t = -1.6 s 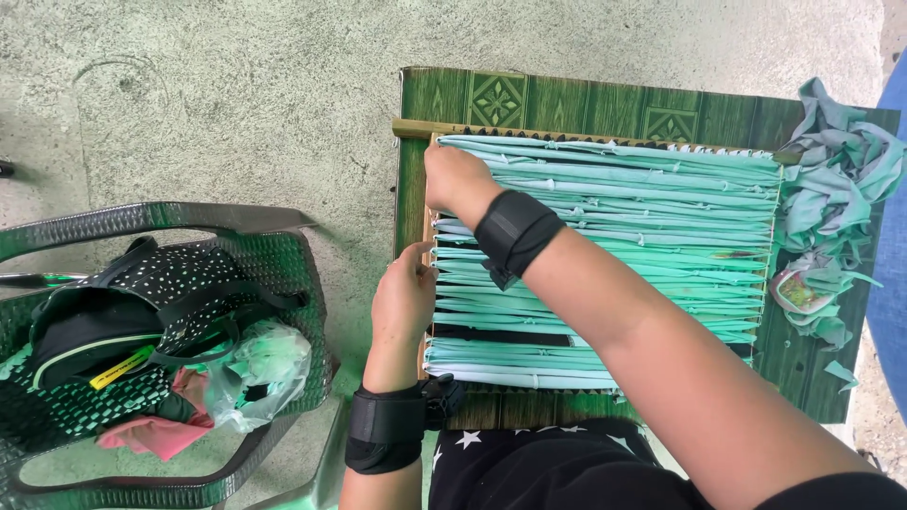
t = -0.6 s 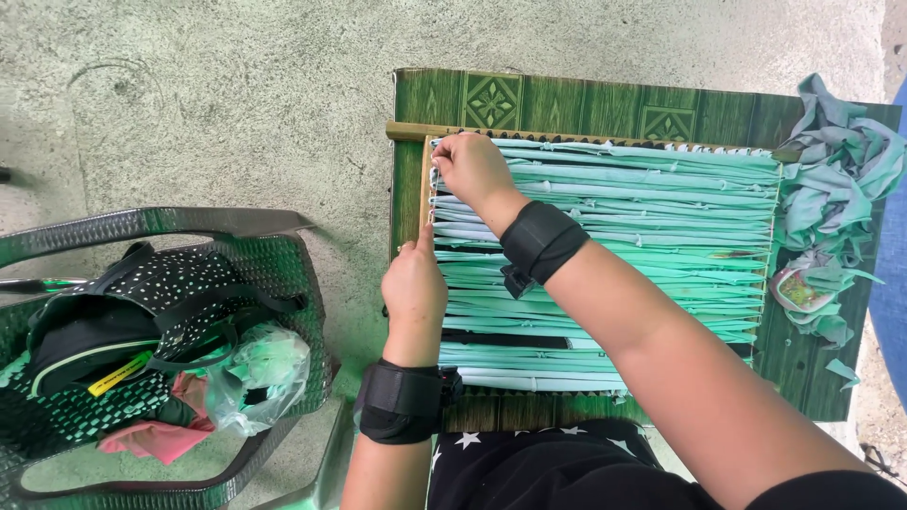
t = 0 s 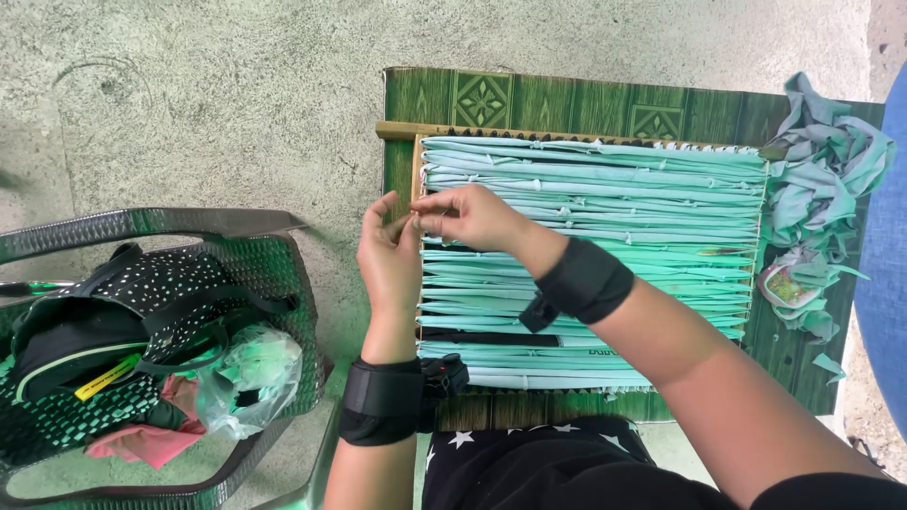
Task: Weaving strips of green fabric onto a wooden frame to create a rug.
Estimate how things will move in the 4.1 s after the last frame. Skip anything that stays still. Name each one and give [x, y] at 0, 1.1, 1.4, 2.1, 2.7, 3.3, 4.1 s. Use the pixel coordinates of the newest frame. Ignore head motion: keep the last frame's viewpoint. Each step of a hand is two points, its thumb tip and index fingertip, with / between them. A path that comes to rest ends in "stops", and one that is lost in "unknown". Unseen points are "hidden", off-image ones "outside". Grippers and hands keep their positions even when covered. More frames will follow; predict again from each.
small thin pale fabric tie: [415, 214] [505, 249] [487, 250] [457, 243] hidden hidden hidden
left hand: [419, 219]/[396, 197] [510, 254]/[505, 249] [495, 254]/[487, 260] [458, 251]/[457, 251] [448, 242]/[443, 241] [475, 271]/[460, 253] [484, 289]/[473, 266]
right hand: [425, 220]/[414, 216] [517, 249]/[503, 241] [508, 254]/[493, 242] [470, 250]/[465, 255] [437, 207]/[409, 174] [444, 190]/[421, 158] [418, 185]/[409, 185]

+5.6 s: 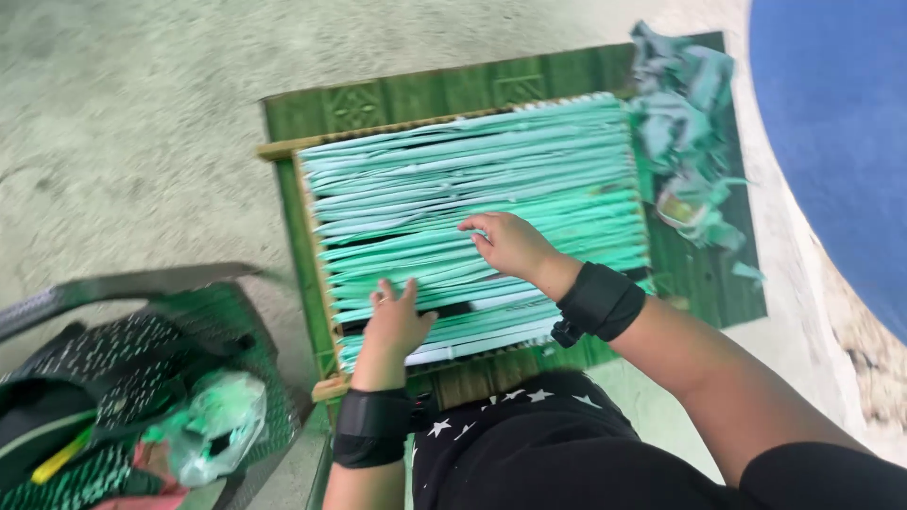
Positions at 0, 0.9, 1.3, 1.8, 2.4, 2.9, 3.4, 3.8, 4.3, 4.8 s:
small thin pale fabric tie: hidden hidden [588, 273] [526, 290] [428, 303] [373, 302] [317, 179] [294, 171] [298, 203] hidden
left hand: [435, 316]/[412, 276] [553, 315]/[532, 288] [602, 289]/[597, 268] [521, 300]/[514, 298] [426, 306]/[423, 305] [361, 297]/[361, 300] [343, 296]/[333, 285] [344, 304]/[332, 290] [353, 308]/[342, 292] [365, 312]/[353, 295]
right hand: [472, 237]/[460, 227] [686, 264]/[689, 263] [601, 272]/[597, 266] [535, 288]/[528, 281] [437, 314]/[428, 302] [381, 301]/[385, 312] [315, 191]/[312, 171] [288, 182]/[294, 164] [300, 215]/[304, 205] [309, 241]/[285, 218]

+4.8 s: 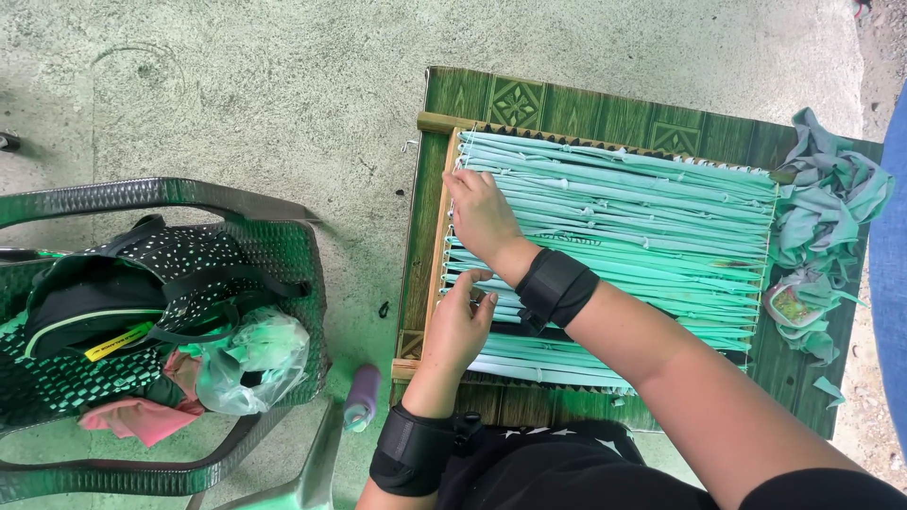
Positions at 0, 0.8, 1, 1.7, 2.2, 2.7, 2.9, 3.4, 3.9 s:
left hand: [495, 297]/[485, 276] [498, 298]/[488, 276] [502, 298]/[492, 276] [504, 302]/[495, 279] [509, 323]/[507, 290] [514, 344]/[516, 299] [501, 364]/[508, 316] [443, 334]/[439, 325] [426, 340]/[408, 346]
right hand: [457, 205]/[445, 174] [445, 148]/[427, 144] [455, 200]/[440, 183] [460, 213]/[445, 168] [535, 284]/[517, 253] [583, 322]/[560, 294] [634, 371]/[586, 346] [682, 364]/[654, 350] [697, 377]/[680, 365]

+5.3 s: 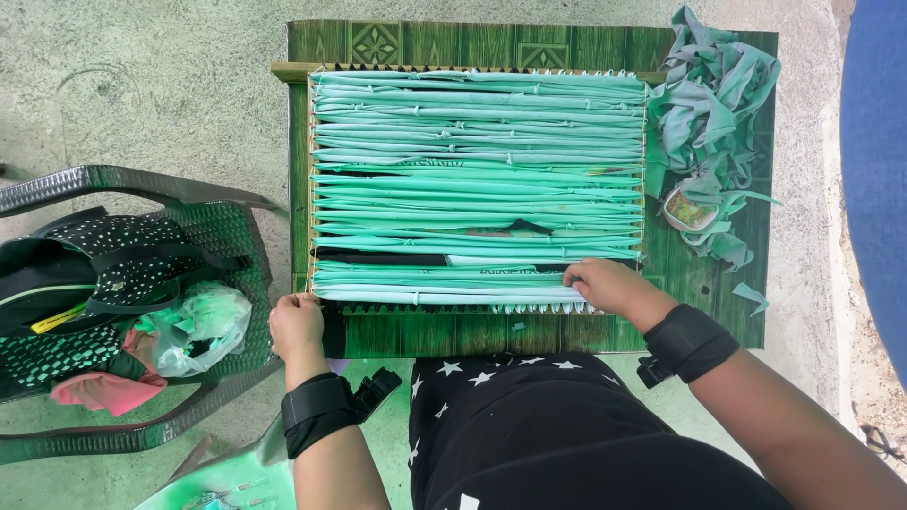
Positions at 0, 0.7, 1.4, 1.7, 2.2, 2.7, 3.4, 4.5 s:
pale whitish fabric loop: [461, 296] [461, 296] [457, 295] [477, 287] [682, 276] [683, 261] [681, 266] [663, 270]
left hand: [305, 296]/[306, 302] [302, 286]/[299, 286] [305, 298]/[300, 301] [440, 269]/[435, 257] [573, 261]/[578, 259] [618, 294]/[617, 295] [627, 290]/[613, 284] [621, 294]/[623, 282]
right hand: [574, 286]/[567, 282] [574, 284]/[567, 283] [571, 286]/[564, 284] [523, 286]/[508, 234] [804, 241]/[822, 230] [760, 283]/[767, 274] [666, 282]/[662, 281] [621, 298]/[625, 298]

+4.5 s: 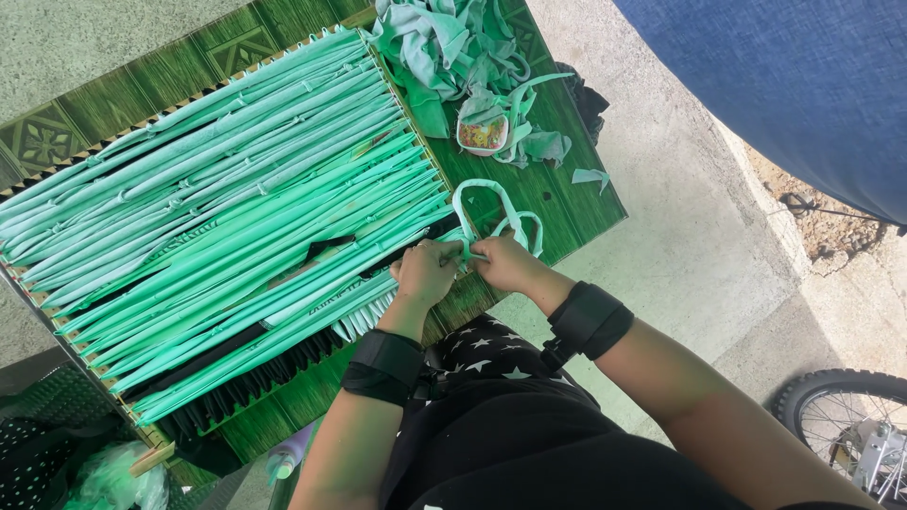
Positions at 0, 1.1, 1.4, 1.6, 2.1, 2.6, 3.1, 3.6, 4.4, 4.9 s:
pale whitish fabric loop: [496, 215] [468, 247] [462, 249] [464, 257] [460, 258] [469, 270] [469, 270] hidden hidden hidden
mint green fabric loop: [291, 343] [323, 325] [325, 335] [332, 325] [300, 342] [297, 351] [325, 353] [356, 336] [483, 267] [481, 269]
left hand: [462, 264]/[461, 251] [146, 385]/[153, 391] [183, 402]/[136, 393] [191, 372]/[183, 367] [53, 446]/[117, 451] [86, 453]/[104, 477] [157, 384]/[154, 380] [289, 405]/[294, 393] [469, 259]/[464, 246] [443, 259]/[446, 254]
right hand: [469, 266]/[475, 262] [476, 237]/[467, 225] [469, 228]/[455, 215] [464, 236]/[451, 233] [460, 237]/[455, 237] [457, 255]/[450, 249] [480, 268]/[474, 263] [406, 291]/[379, 257] [472, 261]/[451, 235] [473, 263]/[460, 262]

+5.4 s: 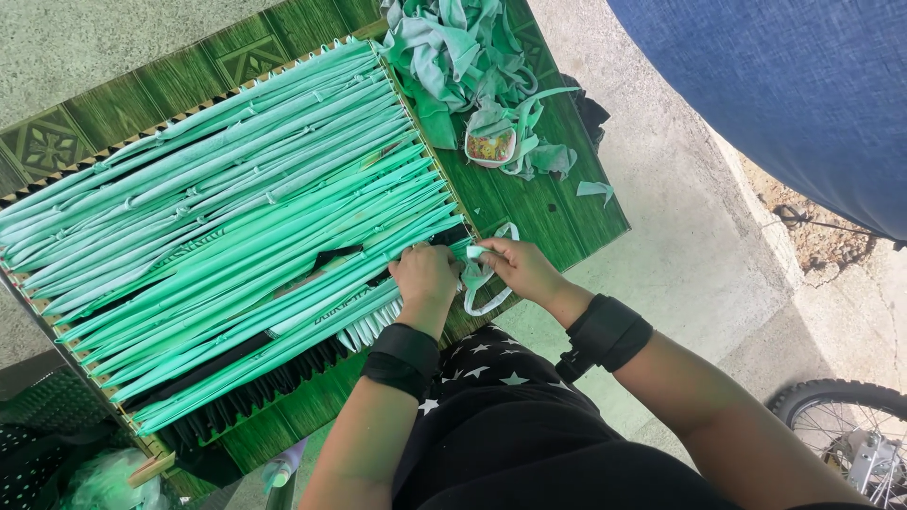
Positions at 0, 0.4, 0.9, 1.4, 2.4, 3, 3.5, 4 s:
mint green fabric loop: [489, 276] [483, 273] [486, 275] [477, 278] [461, 279] [460, 279] [460, 279] hidden
mint green fabric loop: [288, 348] [286, 351] [280, 358] [281, 360] [326, 319] [283, 350] [306, 357] [307, 361]
left hand: [458, 268]/[451, 264] [451, 263]/[451, 254] [460, 275]/[459, 262] [399, 286]/[394, 284] [202, 371]/[189, 364] [66, 439]/[73, 462] [46, 464]/[85, 464] [121, 398]/[140, 398]
right hand: [481, 257]/[473, 250] [462, 260]/[470, 252] [471, 271]/[463, 261] [491, 272]/[483, 255] [474, 293]/[483, 289] [472, 270]/[464, 267] [460, 263]/[452, 256] [446, 280]/[432, 274]

